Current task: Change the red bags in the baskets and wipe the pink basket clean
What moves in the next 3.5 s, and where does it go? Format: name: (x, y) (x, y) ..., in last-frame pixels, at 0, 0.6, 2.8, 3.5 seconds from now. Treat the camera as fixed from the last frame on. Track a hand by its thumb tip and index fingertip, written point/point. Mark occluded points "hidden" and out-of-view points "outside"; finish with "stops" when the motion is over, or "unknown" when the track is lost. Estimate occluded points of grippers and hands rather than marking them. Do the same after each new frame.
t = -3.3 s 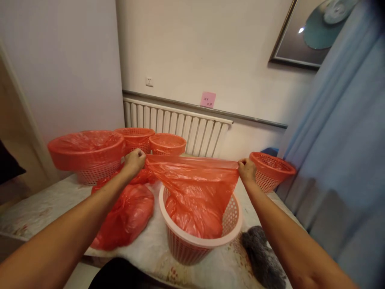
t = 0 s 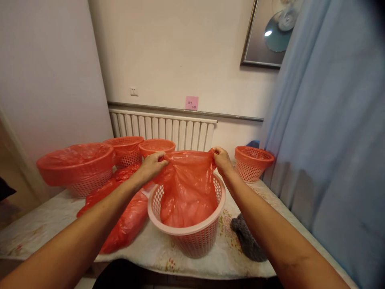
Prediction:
pink perforated plastic basket: (188, 215) (188, 215) hidden (181, 199)
red plastic bag with white waste: (188, 189) (198, 203) (239, 161) (249, 203)
left hand: (169, 162)/(168, 163) (208, 175)/(210, 174) unknown
right hand: (211, 153)/(211, 153) (202, 164)/(204, 166) (258, 120)/(258, 121) (254, 133)/(256, 138)

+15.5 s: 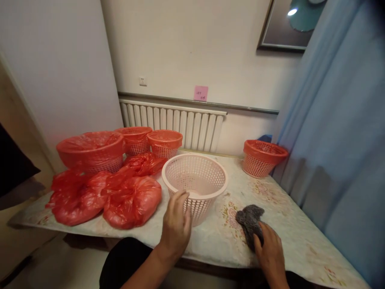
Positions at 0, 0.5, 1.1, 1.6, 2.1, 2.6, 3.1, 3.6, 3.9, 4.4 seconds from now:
pink perforated plastic basket: (195, 186) (195, 186) (195, 185) (192, 186) (193, 185) (195, 188) (195, 190) (210, 200) (212, 203) (212, 207)
dark grey cloth: (251, 224) (254, 223) (242, 212) (221, 193) (225, 186) (224, 183) (229, 186) (221, 167) (196, 172) (220, 169)
left hand: (186, 208)/(189, 196) (204, 199)/(205, 201) (204, 202)/(206, 204) (204, 203)/(205, 208) (202, 202)/(204, 207) (182, 180)/(182, 174) (174, 185)/(171, 170) (183, 199)/(178, 170) (182, 194)/(180, 173) (180, 203)/(179, 178)
right hand: (255, 235)/(257, 224) (258, 232)/(254, 224) (257, 210)/(258, 203) (212, 198)/(208, 195) (221, 173)/(218, 175) (220, 178)/(221, 170) (231, 178)/(222, 169) (222, 164)/(213, 153) (183, 184)/(168, 180) (209, 166)/(198, 157)

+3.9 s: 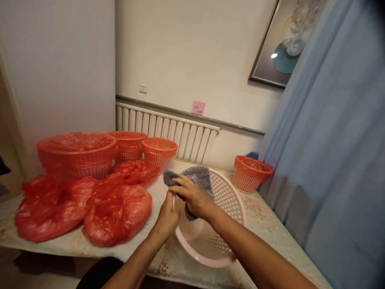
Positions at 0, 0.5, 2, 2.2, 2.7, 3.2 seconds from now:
pink perforated plastic basket: (209, 217) (209, 222) (190, 208) (198, 213) (221, 228) (220, 221)
dark grey cloth: (194, 184) (215, 183) (253, 244) (245, 252) (219, 214) (244, 224)
left hand: (181, 206)/(179, 184) (177, 216)/(177, 189) (171, 231)/(169, 216) unknown
right hand: (183, 195)/(169, 190) (208, 178)/(197, 169) (285, 249)/(283, 239) (267, 244)/(264, 235) (207, 232)/(208, 227) (242, 228)/(238, 224)

